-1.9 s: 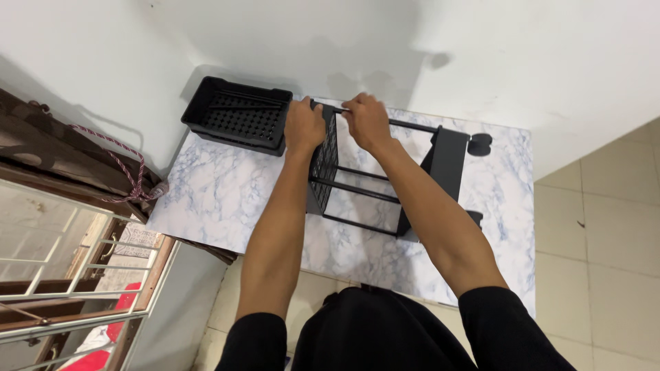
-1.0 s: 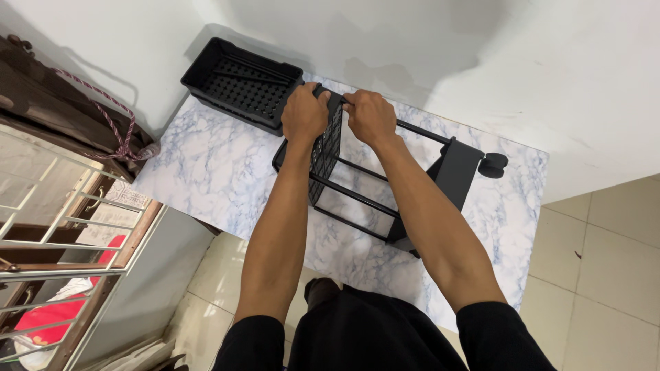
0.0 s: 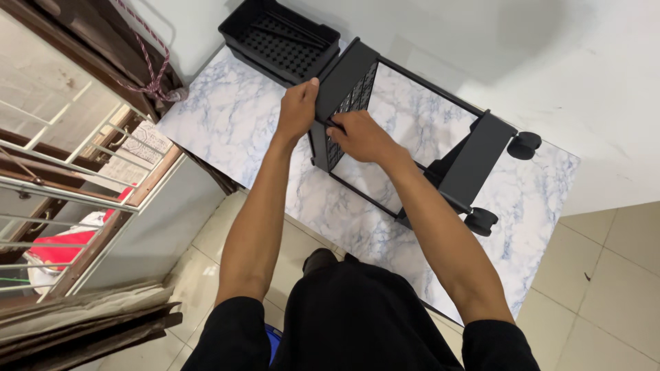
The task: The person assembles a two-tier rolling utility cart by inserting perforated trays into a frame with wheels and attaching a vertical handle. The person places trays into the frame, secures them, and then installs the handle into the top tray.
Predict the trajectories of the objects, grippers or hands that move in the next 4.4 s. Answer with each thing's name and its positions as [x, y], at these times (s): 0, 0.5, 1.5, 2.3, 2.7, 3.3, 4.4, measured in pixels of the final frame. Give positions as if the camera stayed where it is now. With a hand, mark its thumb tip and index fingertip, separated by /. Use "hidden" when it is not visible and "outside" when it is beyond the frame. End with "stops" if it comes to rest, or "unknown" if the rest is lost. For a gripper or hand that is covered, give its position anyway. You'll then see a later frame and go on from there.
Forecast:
black two-tier wheeled cart: [400, 139] [398, 141] [397, 140] [401, 134] [398, 133] [401, 138] [388, 146]
left hand: [315, 78]/[311, 100] [314, 79]/[312, 101] [315, 78]/[313, 96] [365, 48]/[354, 42] [362, 50]/[351, 41] [318, 81]/[316, 102] [320, 93]/[315, 115]
right hand: [330, 130]/[337, 136] [326, 129]/[335, 134] [323, 124]/[331, 132] [389, 59]/[387, 50] [388, 61]/[383, 52] [331, 130]/[342, 144] [333, 140]/[336, 127]

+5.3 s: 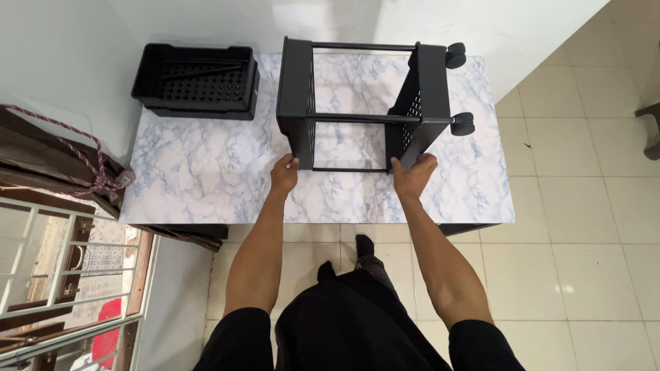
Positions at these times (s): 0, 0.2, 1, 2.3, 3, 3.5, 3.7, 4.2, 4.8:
black two-tier wheeled cart: [363, 105] [364, 108] [358, 117] [363, 124] [361, 124] [366, 119] stops
left hand: [297, 158]/[294, 155] [297, 155]/[292, 152] [286, 138]/[289, 136] [296, 132]/[292, 120] [297, 147]/[293, 139] [299, 141]/[298, 147] stops
right hand: [393, 158]/[422, 154] [393, 165]/[429, 152] [406, 141]/[427, 137] [408, 132]/[429, 132] [408, 128]/[429, 127] [360, 146]/[361, 139] [329, 167]/[328, 160] [326, 163]/[319, 157] [326, 162]/[321, 157]

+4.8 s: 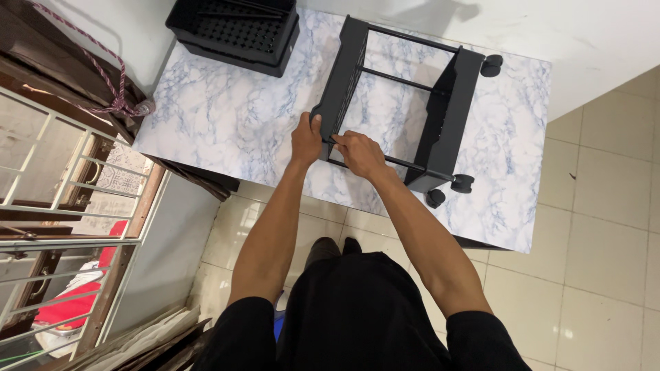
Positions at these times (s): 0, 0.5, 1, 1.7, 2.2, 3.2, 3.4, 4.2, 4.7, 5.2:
black two-tier wheeled cart: [396, 106] [398, 106] [397, 105] [399, 104] [394, 104] [390, 108] [390, 107] [387, 107] [384, 107] [381, 108]
left hand: [318, 115]/[316, 122] [319, 116]/[316, 123] [313, 115]/[324, 122] [314, 114]/[317, 131] [314, 114]/[318, 124] [312, 118]/[317, 135] [311, 120]/[316, 133] [311, 143]/[310, 140] [305, 145]/[304, 148] [300, 140]/[298, 142]
right hand: [337, 146]/[334, 139] [338, 145]/[335, 140] [335, 146]/[337, 143] [335, 145]/[336, 141] [361, 155]/[369, 148] [334, 148]/[335, 140] [333, 149]/[333, 141] [403, 185]/[421, 189] [403, 179]/[435, 179] [403, 176]/[434, 183]

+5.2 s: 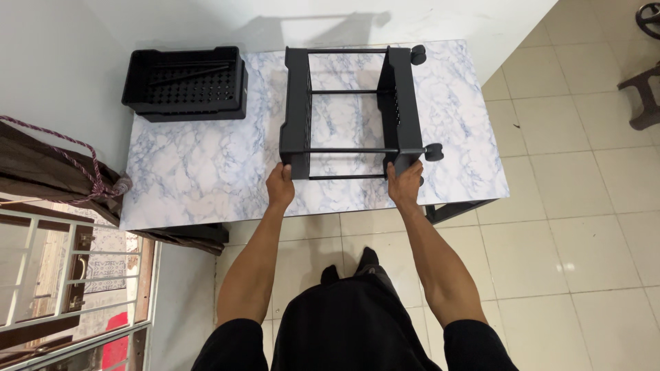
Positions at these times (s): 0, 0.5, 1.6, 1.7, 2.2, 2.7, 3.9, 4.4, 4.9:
black two-tier wheeled cart: [349, 113] [334, 121] [352, 101] [352, 96] [358, 86] [359, 74] stops
left hand: [288, 164]/[287, 168] [266, 154]/[255, 139] [280, 96]/[279, 80] [281, 93]/[280, 79] [286, 82]/[268, 68] [286, 68]/[271, 57] [291, 67]/[274, 55] stops
right hand: [388, 164]/[415, 160] [384, 146]/[420, 138] [406, 93]/[429, 75] [404, 91]/[421, 73] [318, 120]/[313, 106] [317, 95]/[310, 86] [317, 95]/[316, 89] stops

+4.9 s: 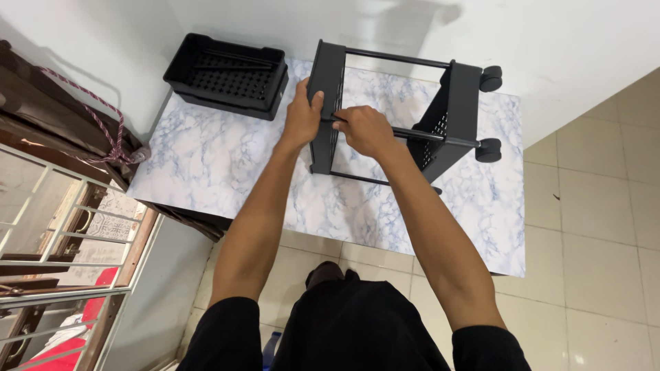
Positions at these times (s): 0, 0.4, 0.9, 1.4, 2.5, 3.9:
left hand: [319, 92]/[310, 77] [318, 86]/[311, 93] [318, 84]/[308, 85] [310, 93]/[310, 109] [316, 100]/[315, 107] [315, 125]/[318, 131]
right hand: [335, 125]/[338, 118] [340, 122]/[339, 121] [336, 123]/[337, 119] [338, 122]/[339, 118] [360, 135]/[362, 125] [432, 148]/[459, 143]

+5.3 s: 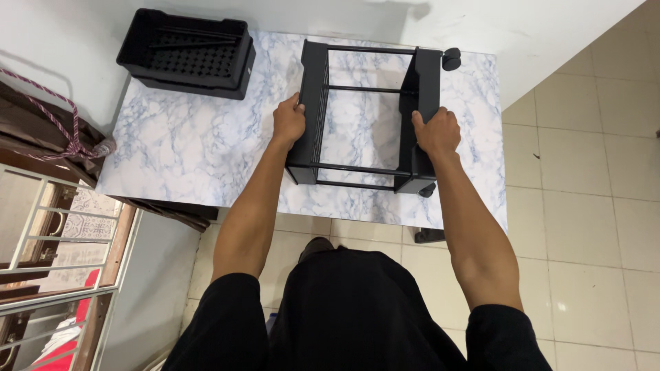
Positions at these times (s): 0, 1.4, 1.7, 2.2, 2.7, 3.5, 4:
black two-tier wheeled cart: [365, 117] [362, 109] [364, 108] [364, 111] [364, 112] [370, 96] [360, 76]
left hand: [301, 108]/[297, 95] [296, 121]/[296, 138] [297, 123]/[297, 140] [299, 123]/[298, 138] [290, 133]/[294, 150] [280, 134]/[296, 135] [278, 88]/[288, 95]
right hand: [414, 115]/[437, 118] [320, 167]/[317, 161] [319, 167]/[318, 162] [316, 165]/[317, 161] [316, 163]/[322, 162] [331, 130]/[340, 130] [385, 96]/[383, 115]

